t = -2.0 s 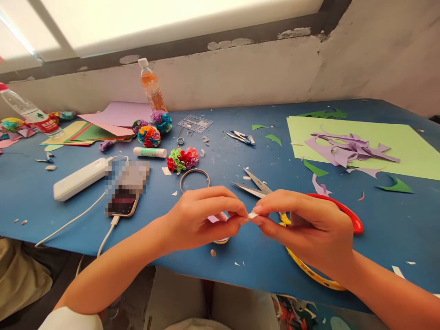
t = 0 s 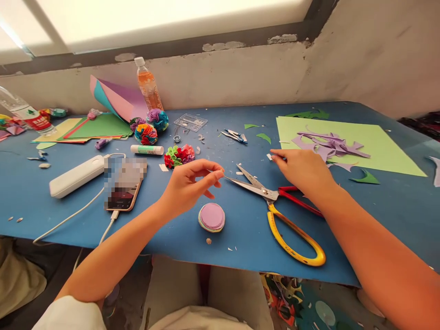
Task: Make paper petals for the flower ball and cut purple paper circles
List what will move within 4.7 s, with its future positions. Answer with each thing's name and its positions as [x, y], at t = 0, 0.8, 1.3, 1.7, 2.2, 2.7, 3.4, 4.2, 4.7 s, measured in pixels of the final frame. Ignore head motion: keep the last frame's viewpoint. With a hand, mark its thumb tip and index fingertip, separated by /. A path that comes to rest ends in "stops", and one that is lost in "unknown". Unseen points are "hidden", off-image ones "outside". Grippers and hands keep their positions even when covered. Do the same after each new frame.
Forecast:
scissors with red and yellow handles: [270, 196] [270, 196] [270, 196] [270, 196] [270, 196] [270, 196] [264, 211] [269, 214] [270, 213]
small piece of translucent sticky tape: [224, 173] [232, 190] [315, 136] [368, 222] [309, 234] [303, 207] [245, 186] stops
left hand: [225, 173]/[222, 174] [235, 190]/[241, 195] [258, 227]/[256, 224] [251, 156]/[248, 161] [257, 140]/[257, 144] [285, 255]/[271, 252] [311, 293]/[287, 270] [307, 279]/[286, 234] [304, 279]/[286, 234]
right hand: [269, 152]/[268, 157] [238, 190]/[233, 193] [316, 138]/[313, 142] [372, 221]/[356, 216] [318, 238]/[306, 234] [294, 208]/[293, 203] [246, 182]/[248, 189] [250, 185]/[249, 192] [252, 182]/[249, 190]

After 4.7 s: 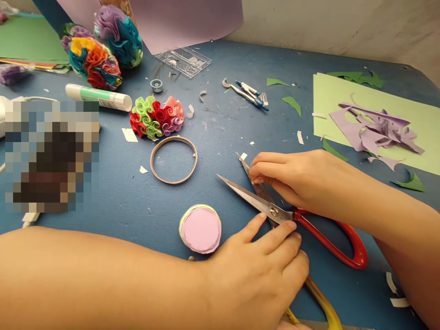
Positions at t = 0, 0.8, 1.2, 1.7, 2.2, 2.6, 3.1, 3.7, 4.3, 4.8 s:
right hand: [270, 173]/[259, 183] [271, 177]/[261, 186] [280, 180]/[259, 185] [275, 182]/[260, 188] [275, 176]/[258, 180] [273, 178]/[257, 184] [270, 174]/[257, 181] [275, 172]/[255, 176] [269, 173]/[256, 180] [278, 171]/[256, 175]

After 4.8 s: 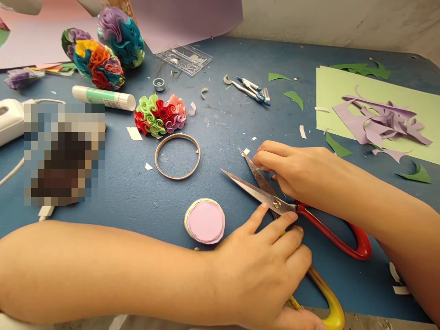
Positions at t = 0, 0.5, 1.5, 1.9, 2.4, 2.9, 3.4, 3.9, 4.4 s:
small piece of translucent sticky tape: hidden [251, 167] [252, 166] [257, 167] [254, 168] [255, 170] [260, 172] stops
right hand: [281, 165]/[259, 170] [268, 162]/[259, 172] [253, 166]/[257, 171] [256, 165]/[263, 170] [253, 167]/[259, 172] [256, 167]/[261, 172] [258, 170]/[263, 174] [261, 170]/[269, 175] [260, 175]/[268, 179]

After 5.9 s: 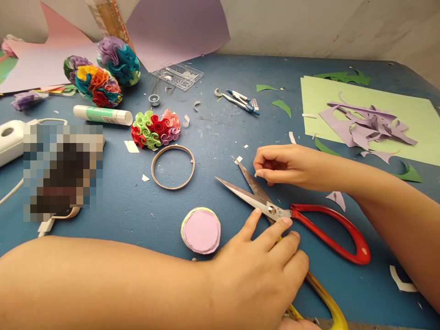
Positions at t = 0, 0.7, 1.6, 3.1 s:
small piece of translucent sticky tape: [256, 174] [256, 182] stops
right hand: [255, 176]/[264, 179] [269, 183]/[266, 192] [266, 183]/[264, 188] [265, 184]/[260, 187]

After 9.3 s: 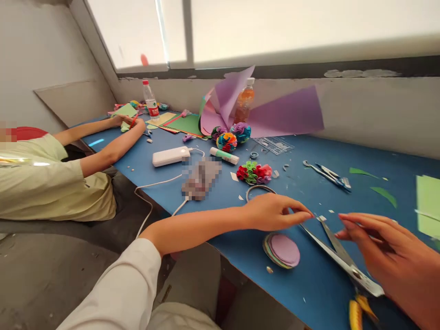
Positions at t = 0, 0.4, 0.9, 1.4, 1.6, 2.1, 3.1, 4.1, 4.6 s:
scissors with red and yellow handles: [364, 284] [376, 296] [366, 292] [366, 292] [361, 290] [368, 302] stops
small piece of translucent sticky tape: [340, 218] [395, 240] [368, 220] [318, 224] [314, 223] [322, 232] [332, 235] [328, 237] hidden
left hand: [310, 218]/[309, 218] outside/[339, 320] outside outside outside outside outside outside outside
right hand: [346, 220]/[341, 220] [411, 214]/[411, 231] [371, 223]/[360, 216] [331, 232]/[314, 225] [335, 239]/[312, 223] [342, 249]/[320, 231] [337, 238]/[335, 235] [337, 239]/[335, 237] unknown

